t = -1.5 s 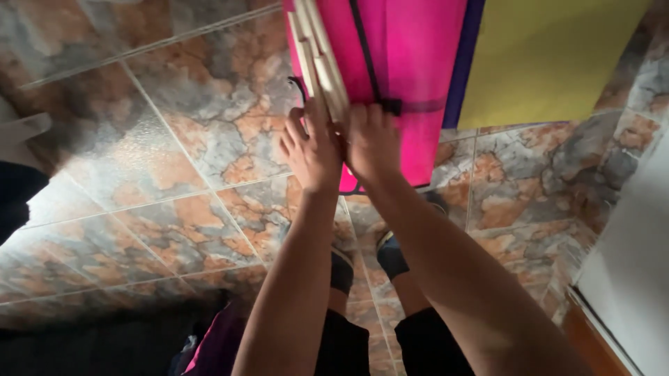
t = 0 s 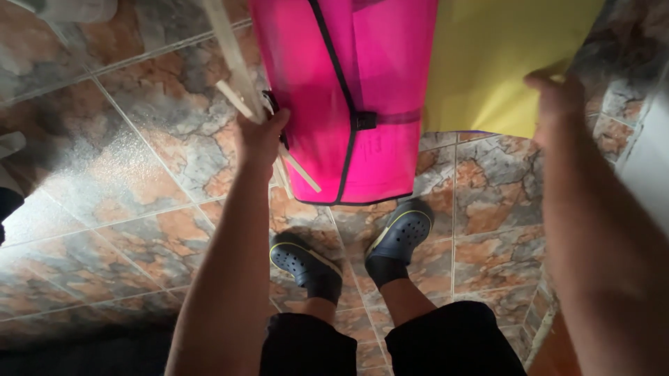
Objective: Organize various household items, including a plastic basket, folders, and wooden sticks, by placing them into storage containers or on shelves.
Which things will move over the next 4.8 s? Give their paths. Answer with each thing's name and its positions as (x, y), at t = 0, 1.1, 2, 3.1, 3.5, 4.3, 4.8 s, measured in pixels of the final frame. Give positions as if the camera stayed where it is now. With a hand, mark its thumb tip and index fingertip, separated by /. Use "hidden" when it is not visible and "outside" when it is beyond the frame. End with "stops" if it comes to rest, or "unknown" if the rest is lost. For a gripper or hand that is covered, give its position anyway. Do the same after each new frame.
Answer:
bundle of wooden sticks: (251, 102) outside hidden outside outside outside outside
pink plastic document case: (345, 89) outside hidden outside outside outside outside
yellow and purple folders: (502, 63) outside hidden hidden hidden outside outside
left hand: (286, 113)/(269, 105) outside unknown
right hand: (530, 70)/(547, 60) outside unknown

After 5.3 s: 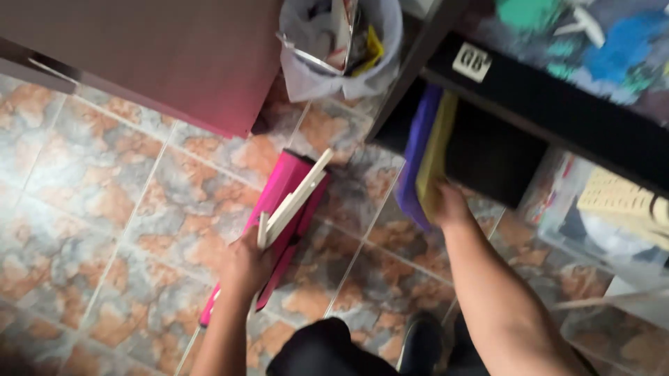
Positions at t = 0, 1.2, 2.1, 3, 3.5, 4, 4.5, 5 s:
bundle of wooden sticks: (278, 219) (426, 174) (412, 161) (338, 176) (346, 176) (348, 173) (352, 168) (340, 169)
pink plastic document case: (274, 230) (429, 208) (421, 171) (414, 142) (410, 138) (413, 125) stops
yellow and purple folders: (429, 155) (400, 125) stops
left hand: (269, 247)/(262, 236) (403, 222)/(394, 212) (405, 211)/(414, 192) (368, 169)/(366, 158) (380, 180)/(368, 163) (383, 191)/(363, 163) (383, 191)/(368, 166) (371, 187)/(357, 165)
right hand: (437, 178)/(425, 173) (462, 89)/(456, 82) (421, 173)/(436, 155) (458, 131)/(451, 126) (444, 155)/(420, 150) (438, 138)/(409, 137) (440, 125)/(434, 108) (456, 123)/(441, 112)

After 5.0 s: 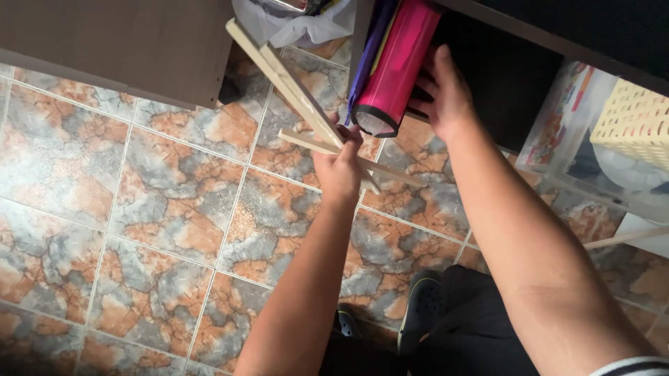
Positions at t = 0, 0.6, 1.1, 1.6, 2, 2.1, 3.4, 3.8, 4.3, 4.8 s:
bundle of wooden sticks: (319, 123) (363, 168) (339, 165) (308, 145) (280, 152) (274, 150) (333, 128) (336, 133) (357, 147) (364, 148)
pink plastic document case: (398, 68) (396, 53) stops
left hand: (355, 140)/(338, 117) (384, 208)/(385, 191) (358, 187)/(373, 173) (344, 166)/(345, 161) (307, 158)/(315, 157) (296, 158)/(312, 156) (320, 160)/(327, 154) (339, 164)/(339, 162) (356, 181)/(358, 178) (343, 167)/(347, 153)
right hand: (445, 51)/(428, 44) (361, 196)/(347, 171) (358, 163)/(348, 153) (399, 129)/(380, 120) (336, 190)/(332, 165) (334, 183)/(333, 166) (330, 145)/(330, 128) (334, 150)/(336, 137) (362, 139)/(359, 120) (367, 132)/(361, 117)

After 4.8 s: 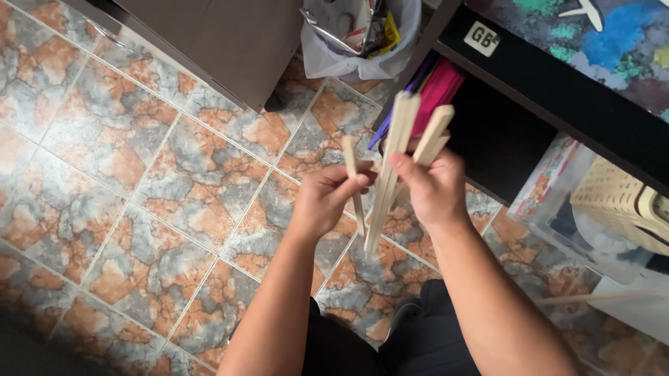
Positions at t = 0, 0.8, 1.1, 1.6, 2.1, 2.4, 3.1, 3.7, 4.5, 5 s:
bundle of wooden sticks: (389, 170) (361, 178) (360, 177) (354, 187) (356, 206) (362, 214) (367, 219) (357, 200) (350, 186) (351, 191)
left hand: (369, 182)/(373, 173) (349, 162)/(360, 149) (353, 165)/(357, 147) (353, 167)/(359, 157) (368, 174)/(376, 170) (375, 185)/(385, 176) (381, 189)/(392, 186) (351, 157)/(356, 154) (340, 153)/(341, 145) (343, 153)/(340, 145)
right hand: (396, 157)/(392, 146) (364, 172)/(363, 161) (365, 173)/(364, 162) (355, 180)/(352, 169) (389, 166)/(391, 139) (385, 173)/(385, 148) (384, 178)/(380, 161) (378, 175)/(374, 157) (355, 196)/(359, 171) (357, 193)/(358, 173)

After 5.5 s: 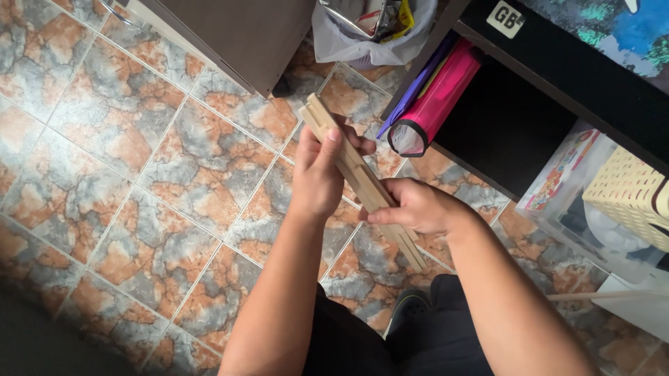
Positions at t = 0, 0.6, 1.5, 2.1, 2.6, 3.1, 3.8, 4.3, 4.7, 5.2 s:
bundle of wooden sticks: (363, 181) (491, 175) (443, 65) (439, 78) (442, 77) hidden hidden hidden hidden hidden
left hand: (337, 129)/(342, 121) (380, 158)/(385, 137) (435, 87)/(436, 73) (428, 109)/(426, 83) (417, 113)/(413, 95) (330, 303)/(322, 288) unknown
right hand: (369, 215)/(364, 201) (502, 183)/(476, 195) (478, 37)/(480, 33) (444, 80)/(466, 49) (467, 83)/(482, 66) (411, 309)/(413, 282) unknown

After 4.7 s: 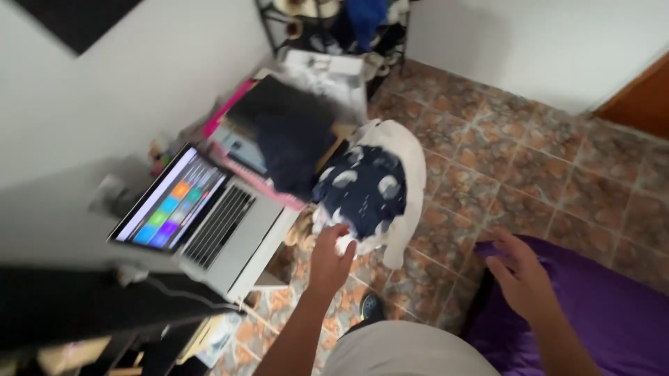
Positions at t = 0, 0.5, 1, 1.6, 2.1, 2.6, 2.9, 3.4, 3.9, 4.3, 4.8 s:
white TV mount box: (326, 79) (326, 79) (326, 79) (326, 79) (328, 68) (345, 24) (337, 169) outside outside outside outside
left hand: (354, 244)/(346, 227) (428, 148)/(422, 134) (393, 145)/(380, 137) (375, 114)/(362, 108) (385, 104)/(369, 104) (400, 153)/(379, 163) (431, 273)/(401, 270) outside outside outside outside
right hand: (491, 259)/(496, 232) (521, 160)/(523, 139) (466, 100)/(454, 88) (390, 80)/(376, 47) (352, 66)/(325, 40) outside (392, 78)/(341, 75) (354, 304)/(336, 328) outside outside outside

